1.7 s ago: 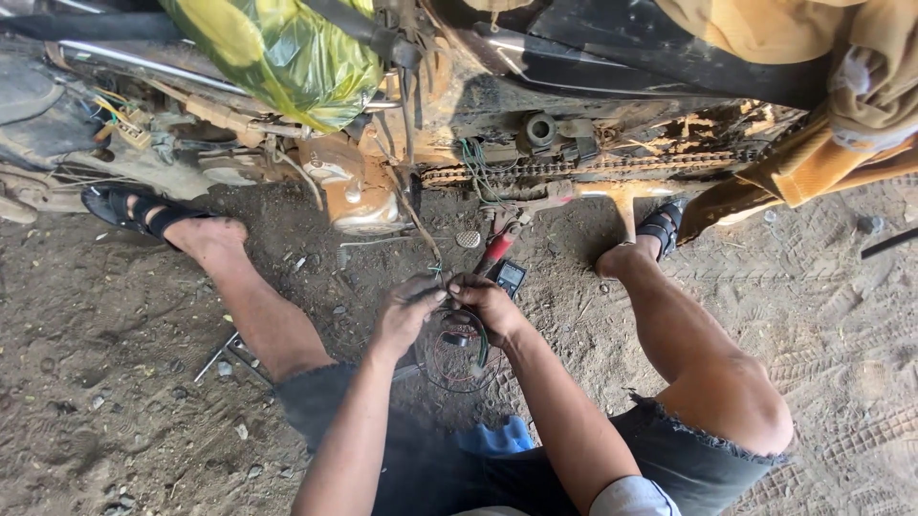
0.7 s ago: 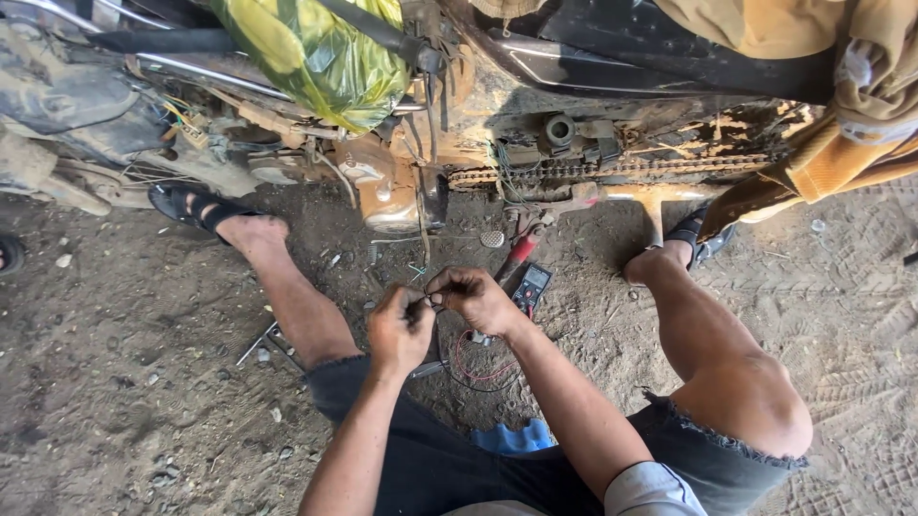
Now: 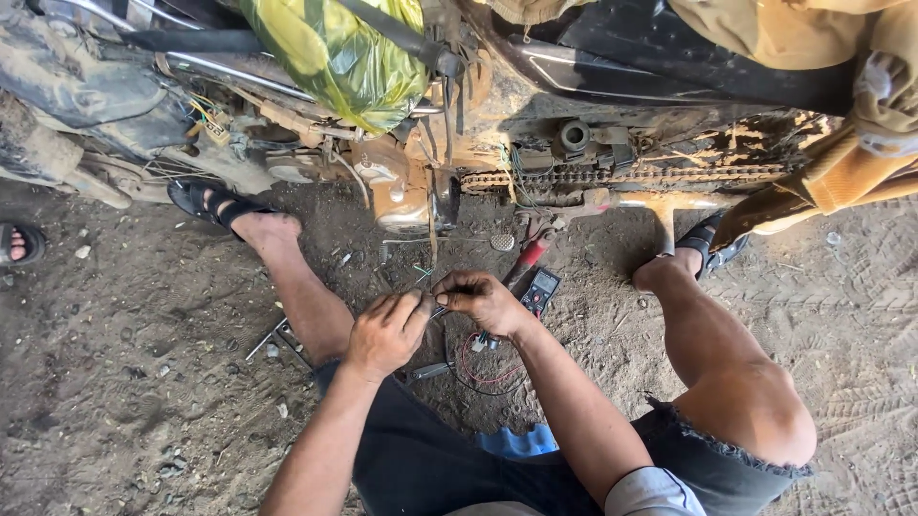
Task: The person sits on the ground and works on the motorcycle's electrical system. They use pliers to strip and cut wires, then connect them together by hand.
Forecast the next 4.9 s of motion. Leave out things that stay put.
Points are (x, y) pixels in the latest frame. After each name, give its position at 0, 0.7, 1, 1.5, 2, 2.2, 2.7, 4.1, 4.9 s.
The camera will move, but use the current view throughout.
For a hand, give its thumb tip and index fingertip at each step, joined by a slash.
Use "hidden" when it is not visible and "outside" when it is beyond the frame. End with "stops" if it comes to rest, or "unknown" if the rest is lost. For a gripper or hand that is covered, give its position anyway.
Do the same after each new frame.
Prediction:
left hand: (424, 309)/(427, 298) (417, 301)/(415, 310) (425, 306)/(420, 299) (426, 304)/(429, 312) (436, 311)/(438, 305) (436, 306)/(440, 300) (417, 303)/(423, 310) (429, 325)/(415, 308) (440, 326)/(435, 327)
right hand: (439, 303)/(434, 299) (434, 303)/(429, 301) (441, 306)/(431, 300) (439, 306)/(434, 305) (452, 304)/(445, 304) (453, 307)/(449, 306) (441, 308)/(438, 306) (454, 330)/(460, 276) (452, 327)/(450, 298)

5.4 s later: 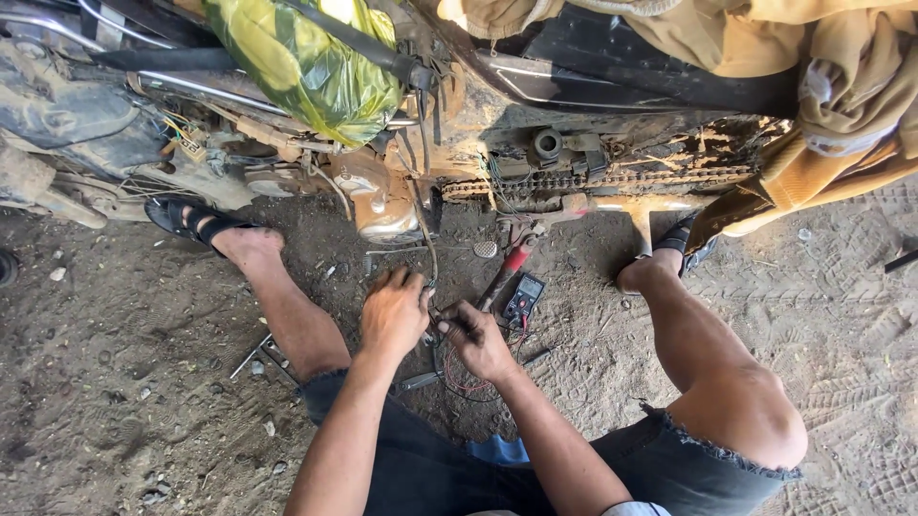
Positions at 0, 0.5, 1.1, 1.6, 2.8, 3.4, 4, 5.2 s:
wire harness with white connector: (435, 318) (434, 300) (432, 305) (425, 305) (431, 313) (446, 307) (450, 302) (461, 298)
left hand: (424, 296)/(420, 290) (427, 304)/(427, 308) (418, 301)/(421, 288) (414, 308)/(406, 294) (413, 307)/(418, 301) (441, 296)/(434, 310) (442, 299)/(444, 301) (459, 292)/(462, 292)
right hand: (443, 324)/(442, 326) (433, 294)/(441, 294) (425, 307)/(430, 304) (426, 307)/(426, 299) (434, 308)/(427, 298) (445, 311)/(448, 303) (451, 294)/(444, 299) (464, 298)/(466, 295)

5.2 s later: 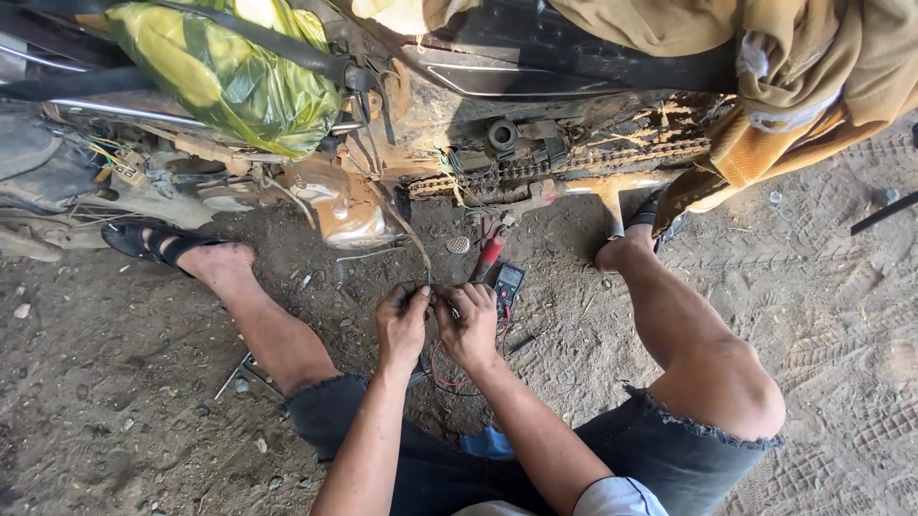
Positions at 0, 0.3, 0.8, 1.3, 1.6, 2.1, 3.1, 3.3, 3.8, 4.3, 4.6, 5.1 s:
wire harness with white connector: (430, 297) (432, 295) (418, 301) (398, 308) (395, 312) (403, 307) (398, 311) (398, 310) (401, 301) (415, 310) (404, 311) (400, 310)
left hand: (428, 290)/(431, 290) (429, 294)/(431, 287) (411, 305)/(414, 300) (388, 307)/(382, 311) (382, 313)/(384, 313) (394, 306)/(392, 310) (388, 302)/(392, 313) (383, 317)/(388, 307) (397, 303)/(388, 305) (391, 300)/(395, 312) (380, 299)/(386, 304) (380, 300)/(386, 308)
right hand: (432, 297)/(434, 294) (437, 295)/(435, 294) (420, 300)/(414, 299) (399, 316)/(394, 307) (405, 308)/(395, 304) (408, 307)/(403, 304) (405, 309)/(402, 307) (408, 310)/(404, 307) (407, 309)/(403, 307) (431, 291)/(431, 286) (489, 231)/(513, 205) (497, 246)/(500, 225)

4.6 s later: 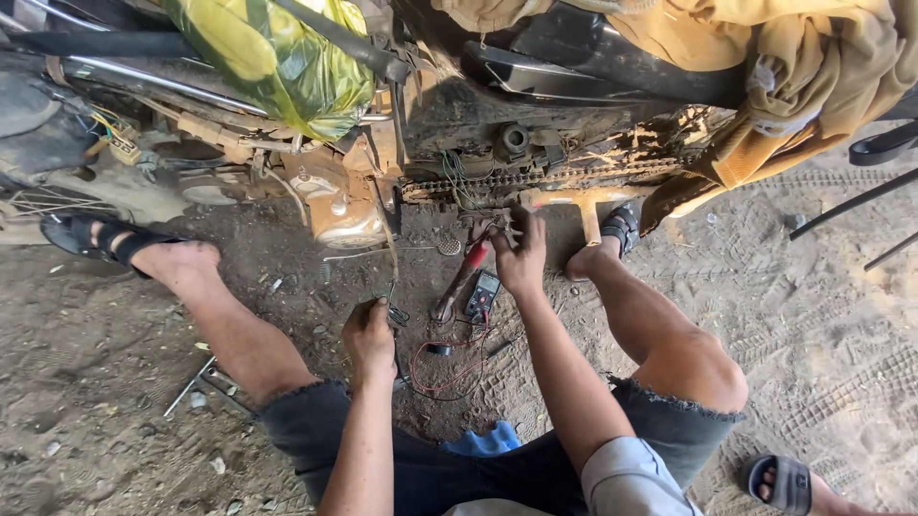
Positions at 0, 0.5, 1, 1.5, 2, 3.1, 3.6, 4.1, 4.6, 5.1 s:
red-handled scissors: (388, 387) (388, 387) (388, 387) (388, 387) (388, 387) (388, 387) (372, 391) (353, 397) (458, 290) (459, 282)
wire harness with white connector: (396, 314) (395, 312) (425, 303) stops
small dirty wire connector: (501, 221) (502, 236) (501, 240) (503, 237) hidden (492, 229) (508, 228) (520, 228) stops
left hand: (380, 299)/(384, 304) (384, 299)/(389, 306) (461, 234)/(467, 226) (476, 223)/(477, 223) (428, 316)/(427, 316) (274, 466)/(270, 457) unknown
right hand: (488, 232)/(510, 208) (496, 246)/(498, 227) (502, 247)/(497, 231) (504, 238)/(499, 226) (520, 235)/(521, 216) (493, 233)/(490, 228) (511, 231)/(512, 222) (528, 229)/(519, 217) (524, 232)/(513, 221) (521, 231)/(514, 228)

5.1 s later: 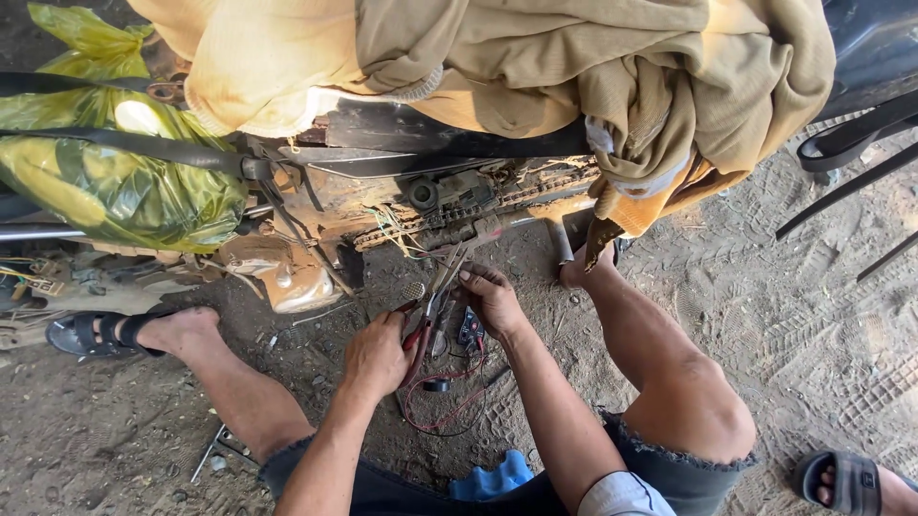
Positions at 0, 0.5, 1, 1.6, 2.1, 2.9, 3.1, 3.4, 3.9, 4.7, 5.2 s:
red-handled scissors: (427, 321) (432, 316) (449, 347) (460, 317) (454, 411) (350, 337) (357, 321) (359, 313) (365, 317) (352, 323) (368, 362)
small dirty wire connector: (463, 274) (464, 270) (481, 270) (500, 296) hidden hidden hidden hidden hidden hidden hidden
left hand: (413, 347)/(402, 329) (417, 343)/(408, 335) (466, 383)/(456, 372) (454, 348)/(446, 335) (463, 446)/(458, 430) (346, 368)/(324, 350) (356, 356)/(342, 342) (369, 352)/(361, 346) (361, 340)/(376, 341) (363, 372)/(369, 363) (400, 392)/(396, 375)
right hand: (465, 274)/(457, 270) (466, 273)/(461, 269) (484, 280)/(479, 267) (483, 290)/(479, 282) (521, 267)/(526, 248) (337, 279)/(344, 272) (345, 271)/(356, 279) (349, 267)/(358, 279) (341, 269)/(349, 279) (334, 314)/(346, 286) (347, 309)/(364, 287)

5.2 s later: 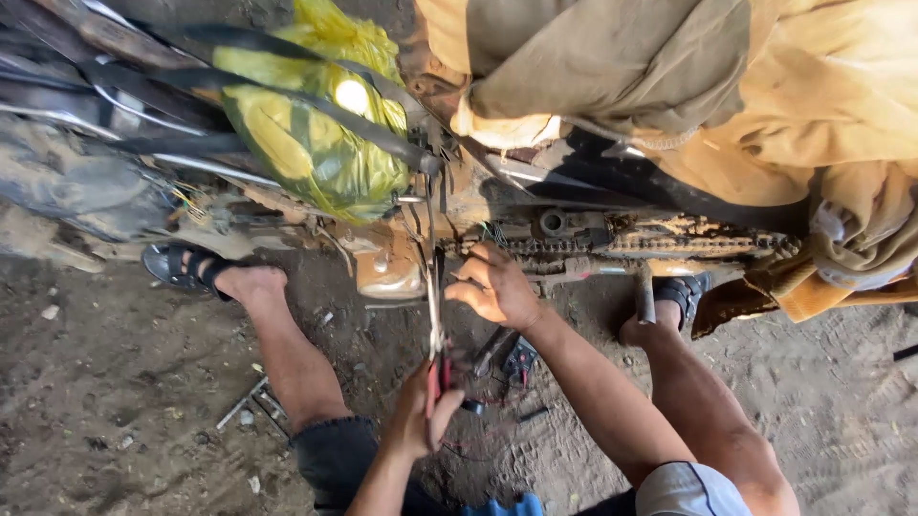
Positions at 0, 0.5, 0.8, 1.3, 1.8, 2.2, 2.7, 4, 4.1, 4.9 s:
red-handled scissors: (436, 351) (401, 382) (395, 371) stops
wire harness with white connector: (441, 351) (441, 351) (438, 361) (437, 391) (451, 398) (471, 409) (484, 385) (526, 353) (520, 350) (504, 354)
left hand: (461, 389)/(458, 371) (412, 393)/(411, 408) (412, 388)/(394, 387) (427, 416)/(416, 392) (436, 420)/(438, 412) (438, 427)/(458, 425) (473, 429)/(477, 421) (436, 351)/(437, 341) (439, 356)/(440, 339) (478, 335)/(473, 333)
right hand: (445, 295)/(465, 279) (454, 358)/(453, 344) (440, 374)/(441, 372) (447, 389)/(446, 367) (464, 411)/(469, 389) (492, 404)/(499, 381) (500, 397)/(511, 376) (537, 372)/(529, 382) (534, 373)/(528, 388) (523, 371)/(522, 383)

